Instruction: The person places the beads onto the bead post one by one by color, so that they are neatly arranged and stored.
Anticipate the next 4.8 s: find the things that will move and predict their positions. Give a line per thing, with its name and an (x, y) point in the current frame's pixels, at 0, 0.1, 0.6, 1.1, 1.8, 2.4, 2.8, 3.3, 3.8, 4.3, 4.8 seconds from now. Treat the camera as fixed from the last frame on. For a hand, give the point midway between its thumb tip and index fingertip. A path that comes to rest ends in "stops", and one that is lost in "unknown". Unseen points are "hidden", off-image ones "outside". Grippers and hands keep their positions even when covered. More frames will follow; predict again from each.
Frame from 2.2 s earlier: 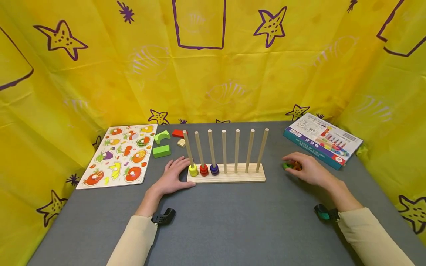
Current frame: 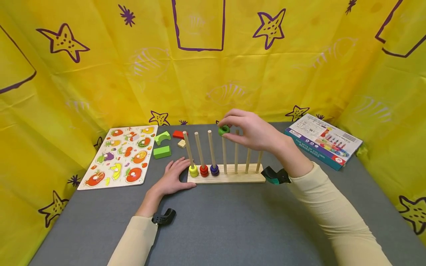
green wooden ring bead: (224, 131) (224, 131) (225, 172) stops
green wooden ring bead: (304, 159) (304, 159) (304, 159) (304, 159) (303, 158) (303, 158) (302, 157) (299, 154) (274, 166) (245, 164) (229, 136)
right hand: (219, 134) (219, 134) (231, 148) (247, 174) (289, 161) (301, 157) (300, 158) (297, 156) (270, 169) (242, 169) (226, 141)

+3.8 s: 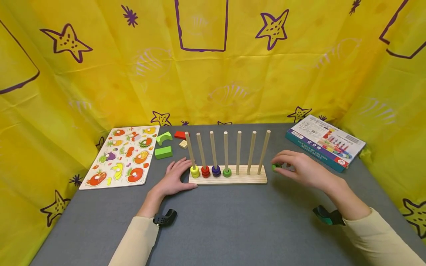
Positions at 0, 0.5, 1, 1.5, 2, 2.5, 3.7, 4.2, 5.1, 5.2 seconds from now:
green wooden ring bead: (276, 167) (247, 165) (232, 137) (226, 131) (226, 169) stops
orange wooden ring bead: (298, 172) (298, 172) (298, 172) (298, 172) (298, 172) hidden (298, 172) (297, 172) (278, 173) (273, 172)
right hand: (272, 170) (244, 170) (228, 141) (220, 135) (232, 140) (260, 159) (296, 173) (295, 175) (275, 177) (270, 177)

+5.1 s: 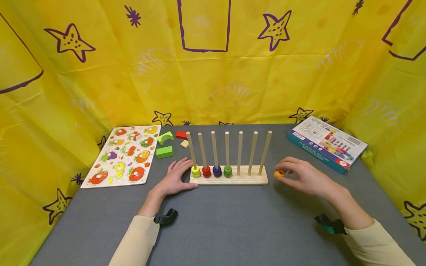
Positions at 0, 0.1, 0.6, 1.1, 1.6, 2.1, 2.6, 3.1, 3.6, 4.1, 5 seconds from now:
orange wooden ring bead: (279, 174) (274, 173) (249, 157) (243, 133) (240, 146) (238, 173) stops
orange wooden ring bead: (300, 163) (300, 163) (300, 163) (300, 163) (300, 163) (300, 163) (300, 163) (300, 163) (300, 163) (300, 165) (290, 169)
right hand: (276, 178) (271, 178) (246, 162) (238, 138) (237, 135) (250, 146) (253, 173) (272, 176) (290, 165) (296, 166) (286, 170)

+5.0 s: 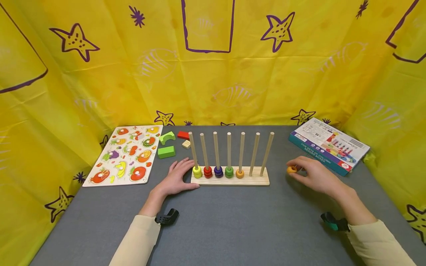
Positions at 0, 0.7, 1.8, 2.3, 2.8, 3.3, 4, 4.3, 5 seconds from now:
orange wooden ring bead: (292, 170) (260, 175) (244, 132) (240, 170) stops
blue wooden ring bead: (310, 180) (310, 180) (310, 180) (310, 180) (310, 180) (310, 180) (310, 180) (309, 178) (299, 176)
right hand: (288, 172) (256, 180) (238, 136) (246, 144) (258, 169) (288, 170) (306, 175) (306, 179) (294, 179)

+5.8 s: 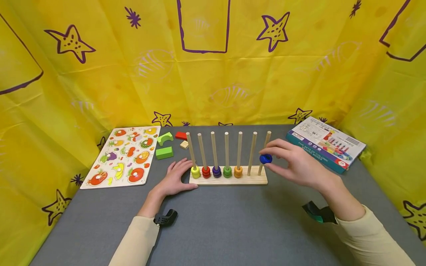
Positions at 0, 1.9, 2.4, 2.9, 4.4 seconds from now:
blue wooden ring bead: (266, 158) (248, 173) stops
right hand: (261, 164) (267, 145) (277, 160) (292, 165) (306, 171)

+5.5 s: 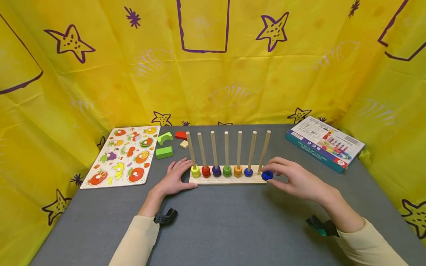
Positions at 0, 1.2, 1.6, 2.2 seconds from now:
blue wooden ring bead: (267, 175) (255, 131) (254, 134) (249, 169)
right hand: (264, 180) (252, 135) (251, 136) (254, 134)

